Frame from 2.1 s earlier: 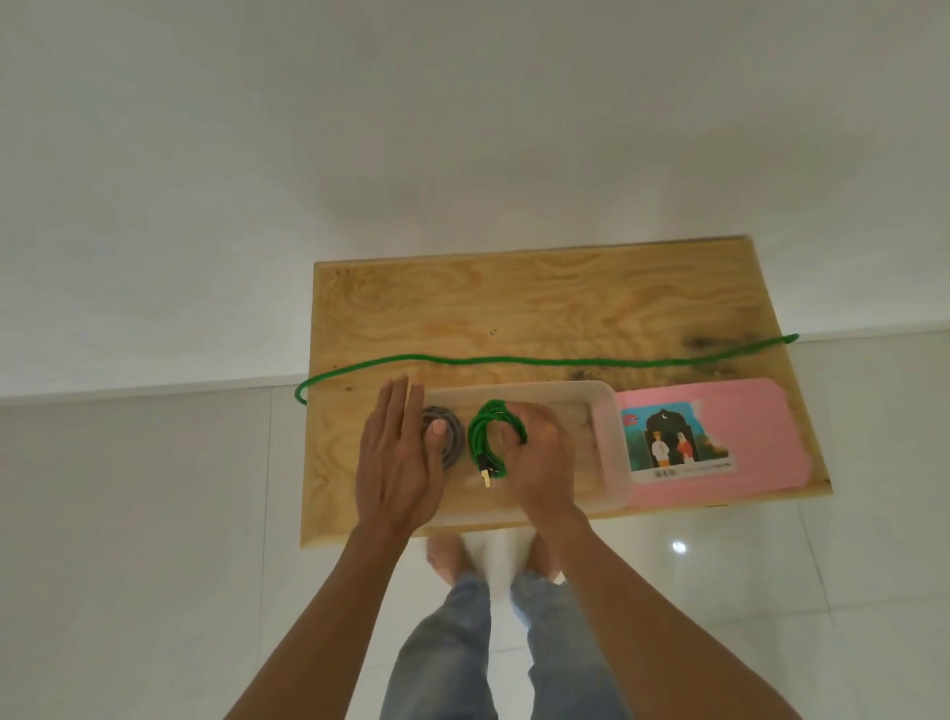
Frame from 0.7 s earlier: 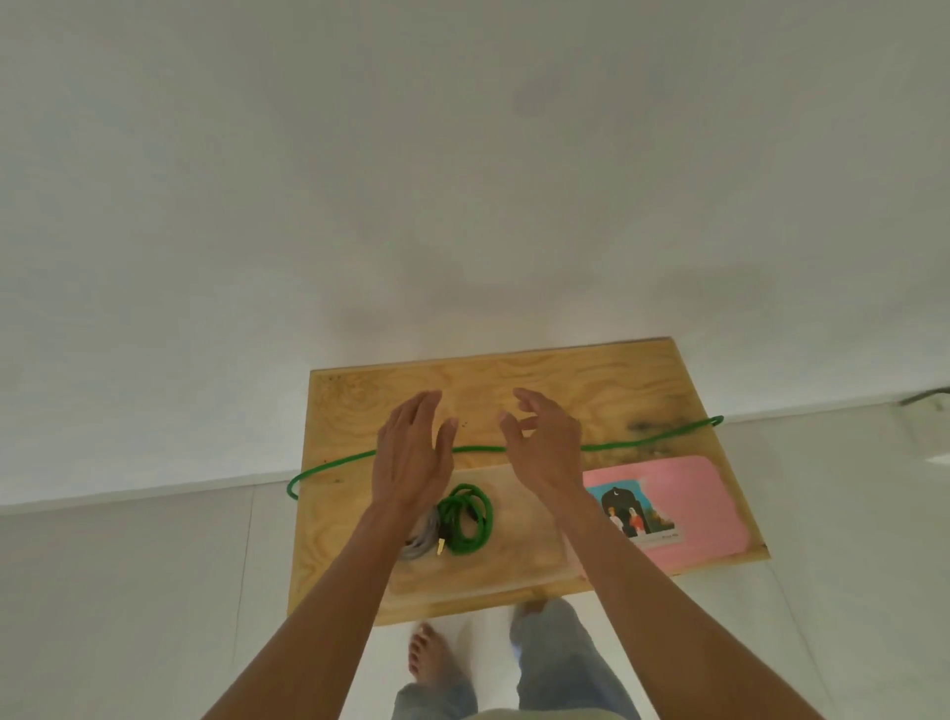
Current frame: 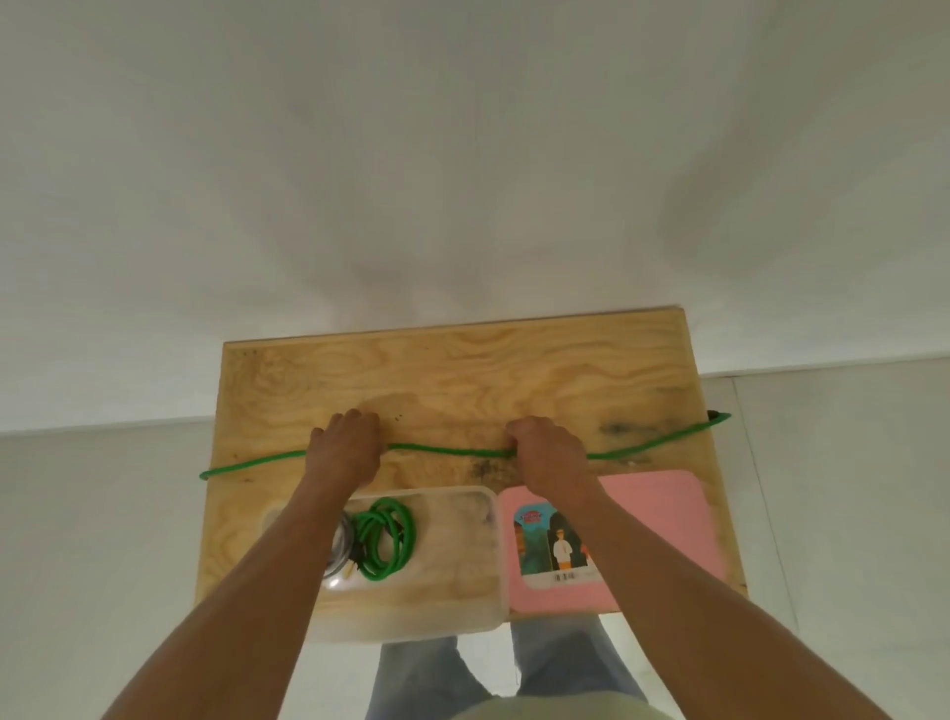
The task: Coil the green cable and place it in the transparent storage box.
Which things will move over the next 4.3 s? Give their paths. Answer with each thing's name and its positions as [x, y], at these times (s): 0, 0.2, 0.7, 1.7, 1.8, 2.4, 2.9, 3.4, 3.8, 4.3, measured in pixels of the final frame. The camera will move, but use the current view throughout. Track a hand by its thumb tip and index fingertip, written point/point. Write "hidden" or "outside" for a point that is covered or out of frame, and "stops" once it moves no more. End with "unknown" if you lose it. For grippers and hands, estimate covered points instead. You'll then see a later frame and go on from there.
green cable with black plugs: [453, 450] [438, 422] [92, 323] hidden hidden hidden hidden hidden hidden hidden
left hand: [373, 441]/[370, 433] [361, 416]/[356, 418] [116, 244]/[150, 270] [90, 337]/[229, 419] [161, 382]/[257, 422] [171, 226]/[377, 304] unknown
right hand: [530, 447]/[510, 443] [511, 431]/[500, 421] [390, 306]/[398, 300] outside outside [274, 60]/outside [189, 248]/[172, 289] [229, 254]/[116, 175] outside [285, 197]/[251, 186]

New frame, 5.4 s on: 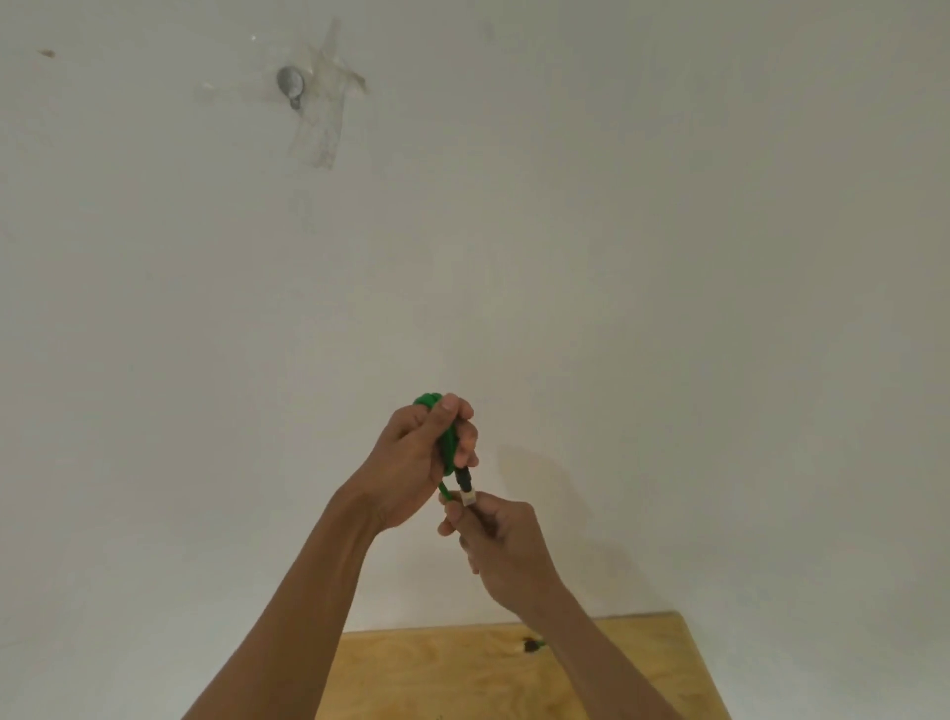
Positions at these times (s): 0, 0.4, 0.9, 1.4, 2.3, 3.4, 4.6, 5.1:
green cable with black plugs: [447, 442] [425, 462] [464, 485] [425, 439] [448, 492] [433, 465] [450, 466] [447, 474]
left hand: [454, 398]/[473, 422] [440, 417]/[453, 441] [463, 432]/[495, 493] [432, 389]/[452, 418] [454, 405]/[481, 494] [398, 411]/[443, 461] [444, 429]/[446, 477] [465, 469]/[456, 493]
right hand: [454, 503]/[441, 518] [452, 496]/[446, 485] [462, 436]/[463, 431] [444, 523]/[429, 519] [445, 445]/[469, 449] [441, 460]/[442, 441] [443, 469]/[452, 454] [462, 481]/[465, 466]

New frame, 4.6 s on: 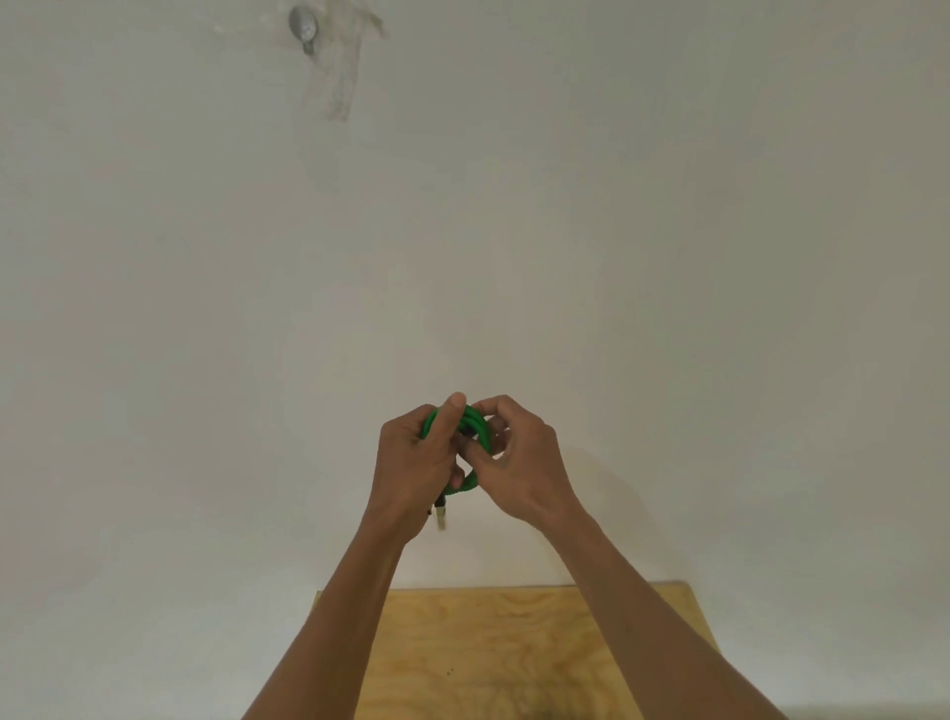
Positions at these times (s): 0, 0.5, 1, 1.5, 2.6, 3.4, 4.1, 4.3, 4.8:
green cable with black plugs: [466, 430] [463, 439] [461, 461] [478, 485] [519, 616] outside outside outside outside
left hand: [461, 393]/[461, 441] [481, 434]/[471, 458] [478, 447]/[478, 480] [472, 463]/[478, 499] [501, 585]/[524, 617] outside/[357, 714] outside outside outside/[401, 694]
right hand: [458, 434]/[468, 419] [478, 446]/[481, 431] [483, 461]/[478, 447] [490, 482]/[488, 457] [532, 615]/[531, 588] outside outside outside outside/[527, 708]

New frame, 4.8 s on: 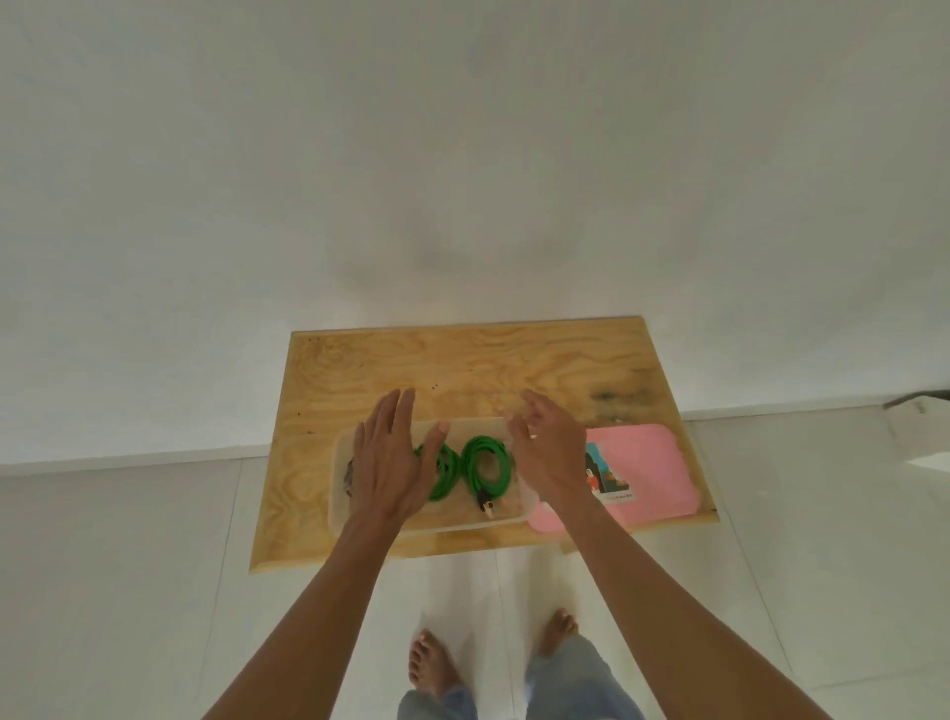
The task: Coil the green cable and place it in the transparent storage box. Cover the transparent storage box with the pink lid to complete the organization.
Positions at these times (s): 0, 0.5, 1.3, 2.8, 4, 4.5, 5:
pink lid with picture: [623, 477] [623, 477] [631, 453] [434, 470] [431, 465] [429, 441] [424, 346]
transparent storage box: [448, 478] [448, 478] [448, 478] [448, 478] [431, 476] [429, 450] [425, 355]
left hand: [437, 423]/[404, 390] [616, 429]/[585, 399] [629, 453]/[566, 429] [433, 479]/[354, 440] [422, 467]/[373, 430] [416, 441]/[373, 418] [413, 341]/[374, 328]
right hand: [511, 416]/[519, 393] [690, 422]/[696, 400] [678, 448]/[697, 423] [484, 463]/[517, 426] [469, 463]/[495, 427] [462, 439]/[490, 407] [456, 341]/[478, 319]

